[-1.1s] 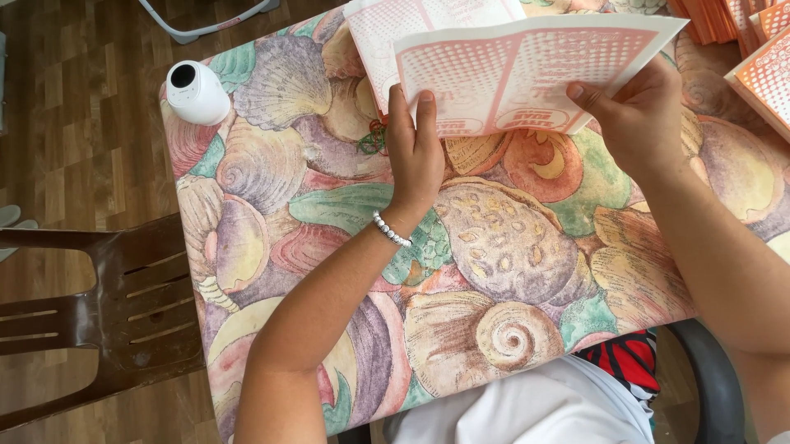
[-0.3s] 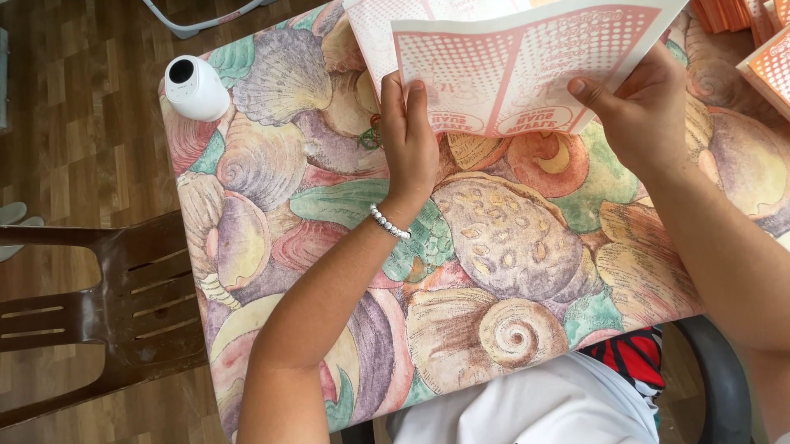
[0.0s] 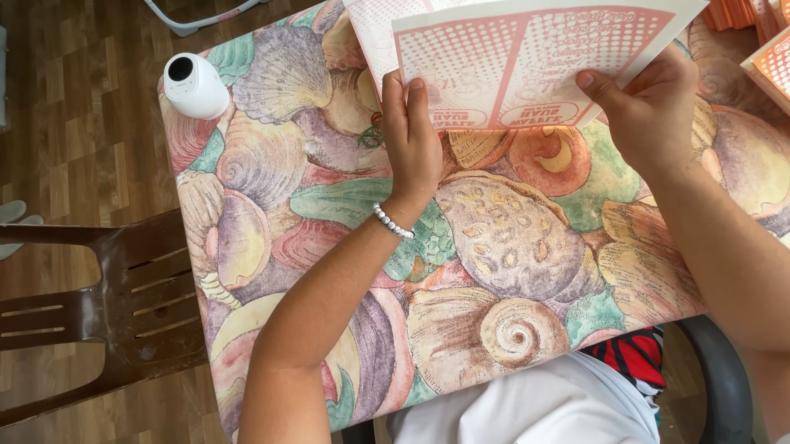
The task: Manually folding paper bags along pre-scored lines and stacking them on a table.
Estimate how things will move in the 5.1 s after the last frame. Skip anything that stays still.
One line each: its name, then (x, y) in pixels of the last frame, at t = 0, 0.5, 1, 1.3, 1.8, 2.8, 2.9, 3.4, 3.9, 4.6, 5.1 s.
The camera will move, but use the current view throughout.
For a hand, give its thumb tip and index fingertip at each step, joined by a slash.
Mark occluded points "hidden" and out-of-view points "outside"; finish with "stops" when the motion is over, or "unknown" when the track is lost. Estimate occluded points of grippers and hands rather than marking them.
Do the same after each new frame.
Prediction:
pink and white printed paper bag sheet: (525, 67) (522, 66) (516, 72) (513, 138) (539, 208) stops
left hand: (414, 84)/(418, 105) (419, 87)/(425, 102) (416, 90)/(423, 105) (442, 157)/(436, 185) (450, 150)/(455, 133) (446, 155)/(456, 155) (445, 155)/(453, 156) (469, 154)/(452, 165) (469, 153)/(446, 173) (471, 174)/(485, 147) (473, 181)/(493, 148)
right hand: (578, 73)/(599, 54) (574, 75)/(595, 53) (482, 17)/outside (516, 64)/(537, 81) (499, 143)/(494, 147) (528, 148)/(497, 151) (523, 152)/(494, 150) (517, 161)/(499, 156) (522, 160)/(485, 153) (519, 161)/(497, 158) (545, 158)/(515, 150)

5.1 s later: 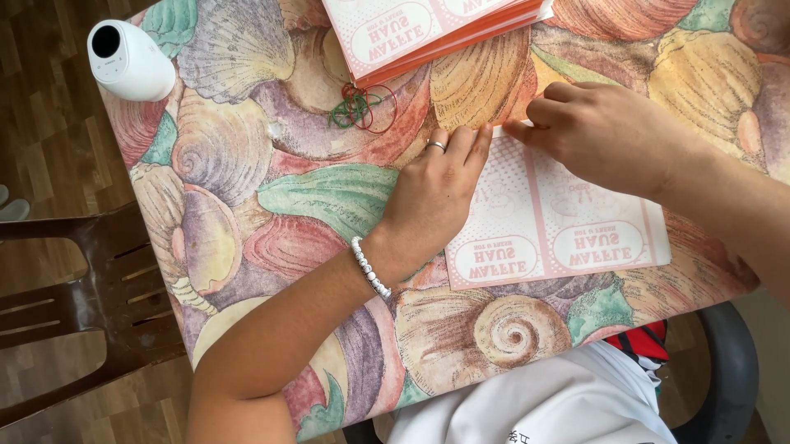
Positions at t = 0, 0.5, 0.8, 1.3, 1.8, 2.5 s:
left hand: (463, 166)/(486, 126) (465, 158)/(482, 146) (476, 165)/(515, 125) (497, 159)/(506, 138) (503, 157)/(542, 116) (512, 155)/(553, 115)
right hand: (549, 134)/(512, 125) (577, 126)/(574, 129) (592, 127)/(561, 118) (573, 124)/(577, 125) (598, 117)/(616, 125) (611, 122)/(592, 118)

